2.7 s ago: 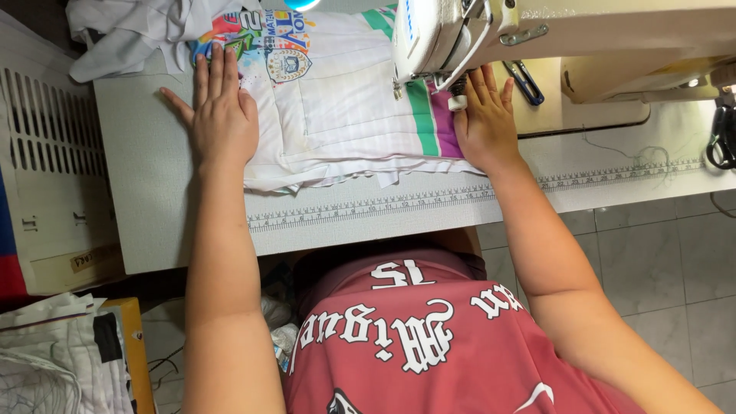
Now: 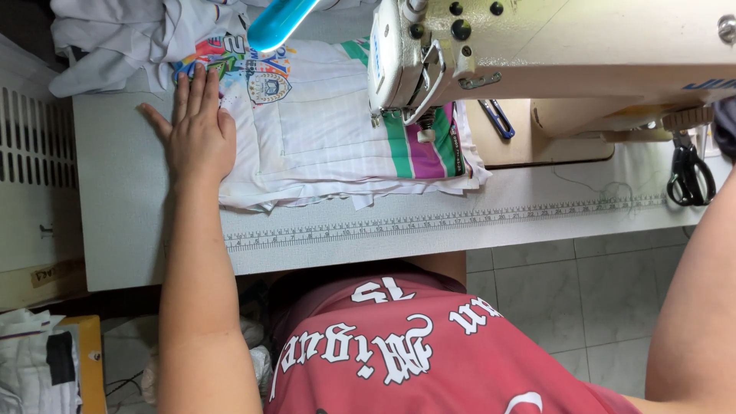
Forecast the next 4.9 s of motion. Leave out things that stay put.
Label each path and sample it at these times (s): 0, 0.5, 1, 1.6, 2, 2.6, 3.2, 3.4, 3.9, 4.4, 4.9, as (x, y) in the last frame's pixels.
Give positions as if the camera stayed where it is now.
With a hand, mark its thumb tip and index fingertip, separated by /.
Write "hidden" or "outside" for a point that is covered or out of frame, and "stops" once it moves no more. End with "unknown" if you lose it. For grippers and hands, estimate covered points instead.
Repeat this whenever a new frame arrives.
white printed fabric piece with green and purple stripes: (330, 123) (329, 121) (329, 117) (331, 128) (351, 160) (373, 169) (377, 164) (378, 164) (380, 166) (376, 177) (375, 172)
left hand: (220, 111)/(213, 70) (221, 112)/(213, 71) (222, 110)/(213, 68) (227, 123)/(219, 78) (295, 171)/(293, 174) (362, 170)/(354, 133) (370, 154)/(359, 108) (371, 158)/(360, 111) (372, 160)/(359, 114) (351, 212)/(337, 170) (337, 221)/(331, 182)

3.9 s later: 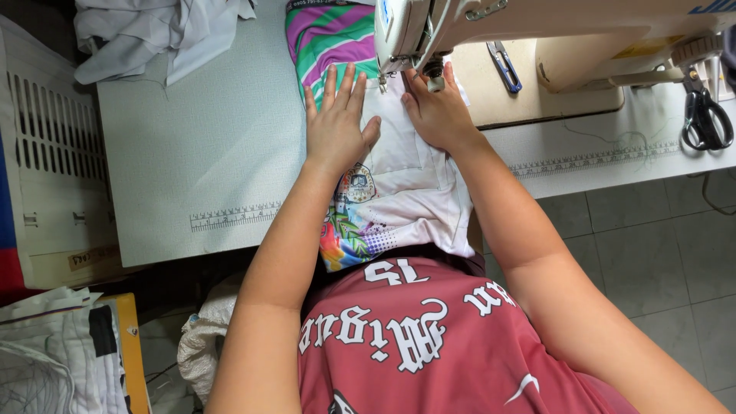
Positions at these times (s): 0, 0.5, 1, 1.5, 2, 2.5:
white printed fabric piece with green and purple stripes: (386, 127) (383, 136) (382, 131) (381, 127) (381, 122) (376, 100)
left hand: (378, 119)/(362, 74) (361, 171)/(345, 131) (348, 181)/(340, 142) (348, 177)/(339, 138) (346, 169)/(338, 128) (342, 145)/(334, 104)
right hand: (405, 94)/(406, 69) (418, 152)/(421, 116) (427, 165)/(427, 131) (427, 164)/(420, 135) (427, 155)/(418, 125) (422, 129)/(414, 100)

